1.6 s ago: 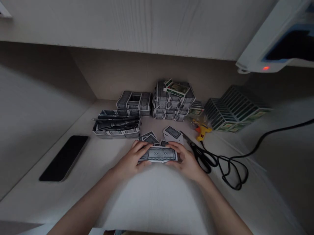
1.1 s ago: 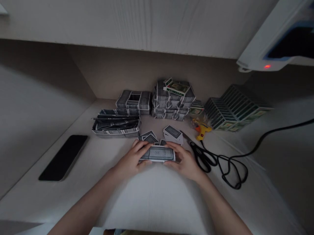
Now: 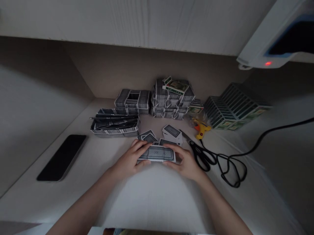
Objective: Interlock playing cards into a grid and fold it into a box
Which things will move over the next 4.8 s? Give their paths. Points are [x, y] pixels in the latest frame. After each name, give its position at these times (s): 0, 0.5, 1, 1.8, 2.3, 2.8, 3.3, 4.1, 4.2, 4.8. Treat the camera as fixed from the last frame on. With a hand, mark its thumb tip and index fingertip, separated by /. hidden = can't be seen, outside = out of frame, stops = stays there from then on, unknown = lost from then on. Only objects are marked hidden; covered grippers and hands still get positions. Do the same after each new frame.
strip of interlocked playing cards: [158, 153] [155, 159] [156, 166] [153, 172] [156, 172] [154, 176] [154, 175] [153, 178] [153, 179] [152, 172]
left hand: [150, 162]/[155, 145] [150, 157]/[151, 164] [159, 164]/[161, 167] [159, 164]/[160, 169] [160, 167]/[158, 173] [160, 170]/[155, 176] [160, 168]/[158, 175] [160, 177]/[158, 179] [161, 177]/[160, 178] [157, 161]/[152, 171]
right hand: [166, 163]/[164, 146] [165, 154]/[165, 155] [162, 155]/[163, 160] [165, 161]/[157, 152] [166, 151]/[159, 157] [161, 157]/[154, 158] [163, 154]/[153, 159] [159, 160]/[151, 164] [159, 159]/[152, 163] [162, 156]/[160, 164]

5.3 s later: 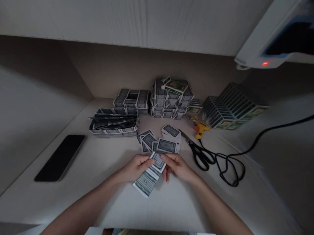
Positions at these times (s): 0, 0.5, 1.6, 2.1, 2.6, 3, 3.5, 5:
strip of interlocked playing cards: [150, 174] [151, 180] [155, 157] [154, 154] [148, 149] [149, 145] [147, 142] [151, 149]
five of diamonds playing card: [166, 146] [166, 146] [166, 145] [168, 147] [174, 140] [179, 146] [169, 153] [167, 162]
left hand: [156, 162]/[154, 172] [157, 167]/[152, 176] [153, 156]/[148, 140] [146, 151]/[147, 138] [142, 150]/[144, 138] [145, 146]/[141, 140] [145, 145]/[140, 139] [150, 148]/[144, 143]
right hand: [161, 157]/[161, 167] [159, 160]/[163, 170] [169, 152]/[170, 139] [172, 148]/[172, 142] [177, 142]/[178, 143] [179, 147]/[174, 142] [169, 149]/[175, 142] [166, 153]/[161, 152]

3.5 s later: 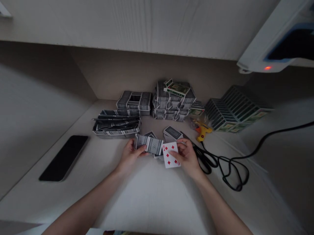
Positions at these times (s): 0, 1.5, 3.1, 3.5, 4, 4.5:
strip of interlocked playing cards: [149, 144] [153, 151] [157, 149] [158, 150] [159, 152] [158, 154]
five of diamonds playing card: [171, 155] [169, 164] [169, 150] [168, 148] [167, 150] [167, 151]
left hand: [147, 146]/[142, 141] [152, 150]/[146, 145] [149, 152]/[148, 140] [154, 159]/[147, 140] [154, 162]/[154, 145] [153, 162]/[154, 147]
right hand: [171, 152]/[177, 145] [168, 155]/[163, 154] [174, 150]/[174, 138] [175, 147]/[171, 145] [173, 149]/[169, 146] [173, 151]/[167, 147]

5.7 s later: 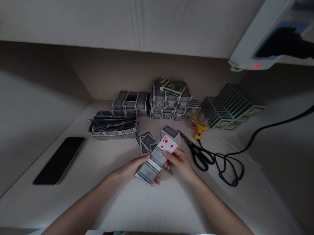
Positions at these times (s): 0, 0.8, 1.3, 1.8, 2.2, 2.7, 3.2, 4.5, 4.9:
strip of interlocked playing cards: [155, 162] [156, 173] [159, 173] [151, 150] [155, 146] [155, 156] [157, 161] [159, 160] [159, 159]
five of diamonds playing card: [166, 146] [155, 152] [157, 151] [139, 138] [145, 137] [143, 154] hidden hidden hidden
left hand: [152, 156]/[162, 171] [153, 157]/[150, 157] [154, 157]/[152, 159] [142, 143]/[140, 143] [144, 151]/[145, 144] [143, 150]/[152, 144] [144, 159]/[149, 154] [147, 157]/[153, 151] [148, 157]/[153, 152]
right hand: [165, 153]/[163, 155] [158, 157]/[157, 155] [161, 155]/[162, 155] [168, 148]/[156, 151] [165, 149]/[164, 150] [162, 154]/[162, 154] [162, 156]/[161, 156] [163, 156]/[167, 155] [164, 156]/[168, 155]

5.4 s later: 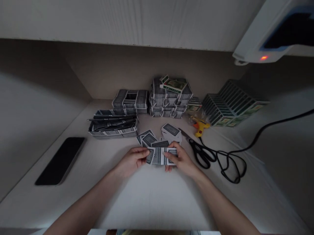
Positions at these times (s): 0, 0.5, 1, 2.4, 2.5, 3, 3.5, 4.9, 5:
strip of interlocked playing cards: [161, 156] [160, 155] [161, 153] [158, 155] [158, 156] [157, 154] [156, 156] [159, 150] [158, 150]
left hand: [151, 153]/[153, 153] [150, 148]/[151, 151] [151, 153]/[154, 153] [148, 148]/[148, 156] [148, 148]/[147, 160] [146, 147]/[145, 160] [147, 147]/[147, 156] [152, 154]/[145, 139] [151, 153]/[146, 138]
right hand: [165, 153]/[170, 151] [162, 151]/[169, 150] [163, 150]/[170, 149] [163, 153]/[165, 152] [163, 153]/[166, 153] [165, 150]/[164, 150] [163, 153]/[163, 154] [159, 161]/[167, 146] [160, 161]/[166, 146]

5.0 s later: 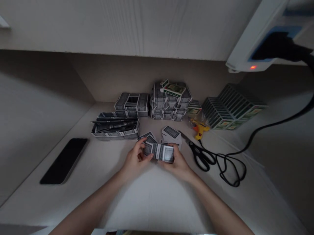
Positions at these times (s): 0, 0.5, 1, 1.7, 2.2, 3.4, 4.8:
strip of interlocked playing cards: [158, 151] [158, 150] [155, 149] [110, 123] [123, 124] stops
red diamonds playing card: [160, 145] [160, 145] [160, 145] [160, 145] [160, 145] [166, 145] [166, 151]
dark-backed playing card: [149, 141] [149, 141] [149, 141] [149, 141] [149, 141] [149, 146] [148, 149]
left hand: [151, 155]/[147, 139] [150, 157]/[147, 138] [149, 157]/[144, 141] [113, 131]/[86, 121] [110, 134]/[98, 129] [150, 159]/[155, 145] [148, 155]/[150, 141]
right hand: [160, 162]/[166, 148] [165, 157]/[167, 143] [174, 147]/[166, 141] [169, 148]/[163, 152] [170, 148]/[171, 144] [167, 152]/[170, 142] [168, 151]/[166, 150]

